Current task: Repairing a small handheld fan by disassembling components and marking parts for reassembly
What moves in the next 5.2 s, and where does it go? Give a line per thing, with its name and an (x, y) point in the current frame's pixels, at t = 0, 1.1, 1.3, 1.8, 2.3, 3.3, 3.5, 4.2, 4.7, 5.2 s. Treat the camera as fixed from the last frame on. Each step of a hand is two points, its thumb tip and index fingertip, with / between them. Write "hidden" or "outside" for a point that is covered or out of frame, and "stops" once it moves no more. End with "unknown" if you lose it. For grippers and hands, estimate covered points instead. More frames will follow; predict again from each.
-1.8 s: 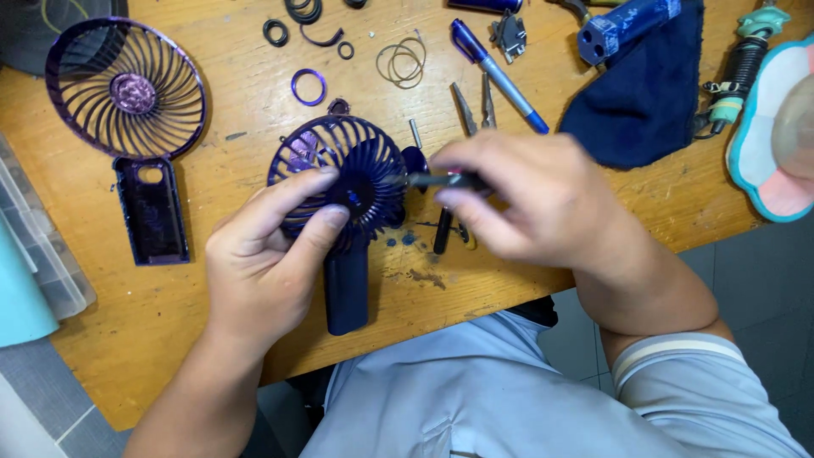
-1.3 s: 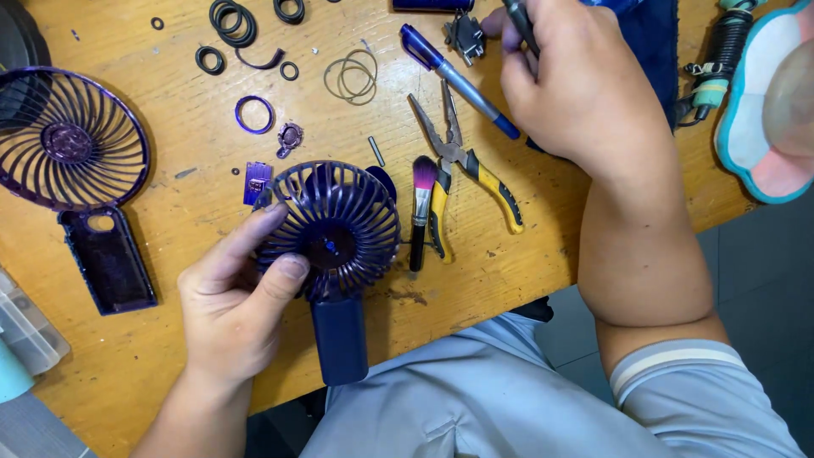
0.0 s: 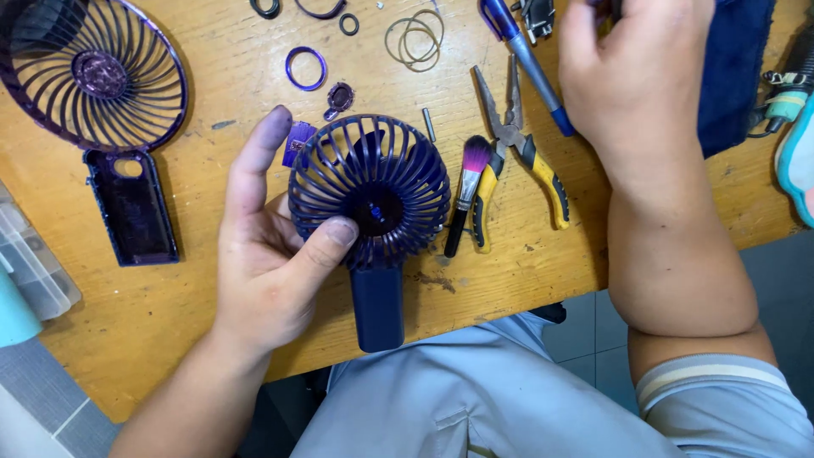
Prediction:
dark blue fan grille housing with handle: (371, 210) (367, 242) (357, 247) (329, 227) (332, 224) (325, 238) (326, 237) (324, 238) (325, 245) (307, 202)
black precision screwdriver: (613, 10) (518, 181) (520, 179) (453, 206) (429, 221) (421, 229) (420, 228) (424, 229) (421, 231) (458, 199)
left hand: (347, 229)/(277, 119) (384, 251)/(386, 235) (375, 255)/(384, 243) (313, 211)/(315, 199) (320, 217)/(328, 208) (321, 226)/(332, 218) (319, 227)/(334, 220) (318, 228)/(333, 221) (322, 233)/(336, 223) (313, 220)/(212, 108)
right hand: outside/(627, 19) (418, 218)/(485, 220) (416, 212)/(480, 221) (440, 207)/(441, 190) (414, 218)/(412, 204) (420, 233)/(412, 211) (420, 233)/(412, 213) (420, 233)/(413, 213) (418, 239)/(412, 217) (456, 202)/(448, 180)

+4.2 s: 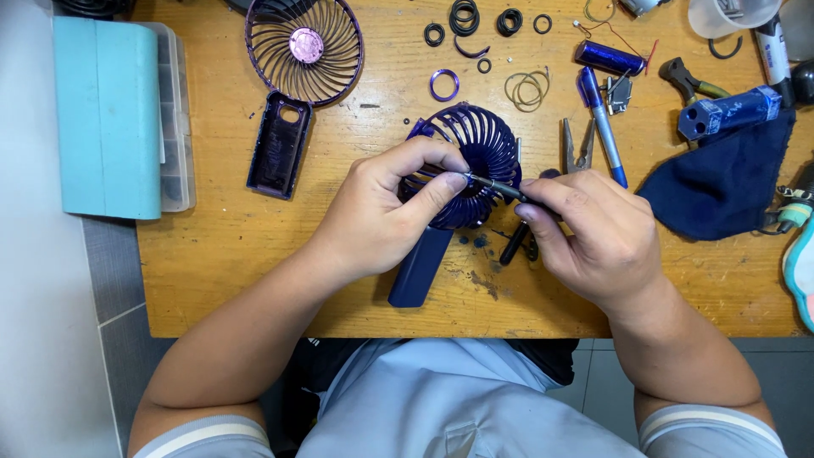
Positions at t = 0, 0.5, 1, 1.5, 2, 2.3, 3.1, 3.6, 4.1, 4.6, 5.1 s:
dark blue fan grille housing with handle: (455, 182) (453, 188) (450, 154) (452, 139) (458, 126) (465, 134) (464, 133) (491, 175) (498, 202) (480, 216) (479, 220)
black precision screwdriver: (527, 198) (525, 198) (556, 185) (561, 181) (562, 192) (567, 197) (560, 202) (616, 172) (633, 176) (609, 190) (615, 188)
left hand: (454, 173)/(468, 170) (455, 178)/(469, 172) (453, 166)/(414, 72) (436, 152)/(434, 108) (425, 154)/(424, 110) (426, 157)/(427, 121) (431, 165)/(432, 121) (467, 198)/(470, 155) (424, 147)/(487, 171) (447, 205)/(478, 186) (383, 206)/(404, 191)
right hand: (524, 200)/(520, 186) (522, 203)/(520, 187) (553, 187)/(552, 169) (561, 188)/(562, 164) (559, 198)/(569, 180) (566, 202)/(576, 185) (562, 206)/(568, 185) (564, 190)/(587, 195) (554, 211)/(592, 216) (534, 230)/(576, 226) (537, 229)/(581, 224)

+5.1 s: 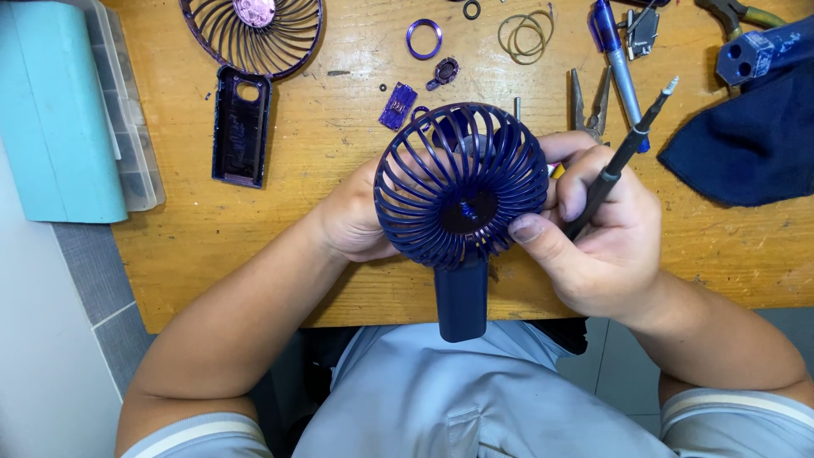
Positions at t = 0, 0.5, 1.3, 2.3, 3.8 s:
dark blue fan grille housing with handle: (462, 204) (462, 201) (463, 202) (465, 200) (433, 154)
black precision screwdriver: (613, 169) (618, 167) (619, 165) (619, 164) (561, 208)
left hand: (362, 188)/(385, 170) (373, 204)/(392, 185) (378, 207)/(393, 187) (379, 201)/(388, 180) (420, 175)/(429, 137)
right hand: (519, 221)/(571, 213) (523, 221)/(575, 209) (523, 221)/(577, 209) (523, 218)/(575, 208) (569, 216)/(570, 209)

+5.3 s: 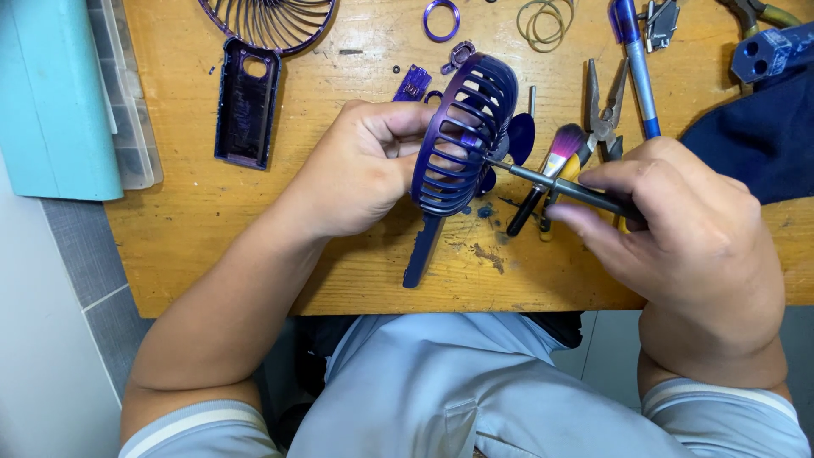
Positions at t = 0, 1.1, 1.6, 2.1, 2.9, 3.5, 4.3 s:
dark blue fan grille housing with handle: (460, 150) (462, 149) (462, 154) (473, 163) (472, 173) (451, 159) (466, 162)
black precision screwdriver: (580, 192) (569, 189) (561, 197) (568, 205) (557, 200) (544, 179) (544, 185)
right hand: (563, 198)/(587, 176) (544, 196)/(569, 180) (537, 206)/(564, 187) (539, 215)/(571, 195) (536, 207)/(551, 198) (548, 184)/(561, 172) (528, 191)/(553, 182)

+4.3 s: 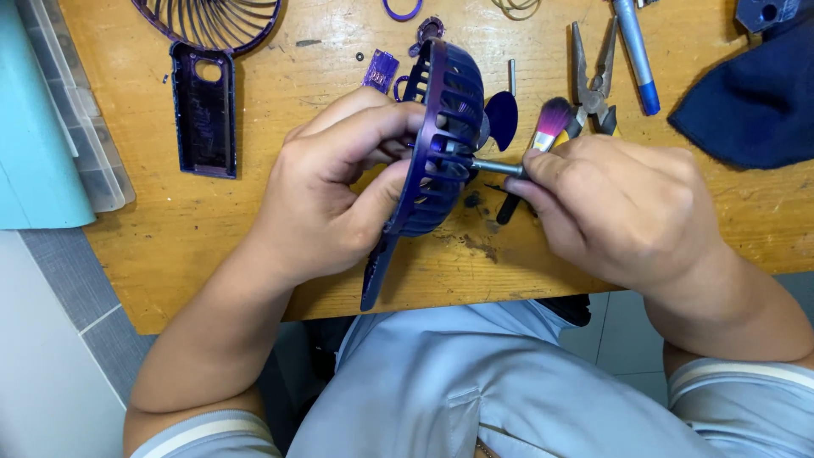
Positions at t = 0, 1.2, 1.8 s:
dark blue fan grille housing with handle: (432, 158) (439, 162) (454, 178)
black precision screwdriver: (527, 172) (539, 177) (548, 199)
left hand: (427, 161)/(434, 130) (433, 169)/(447, 131) (434, 193)/(451, 148)
right hand: (510, 180)/(536, 168) (540, 184)/(540, 166) (528, 208)/(522, 188)

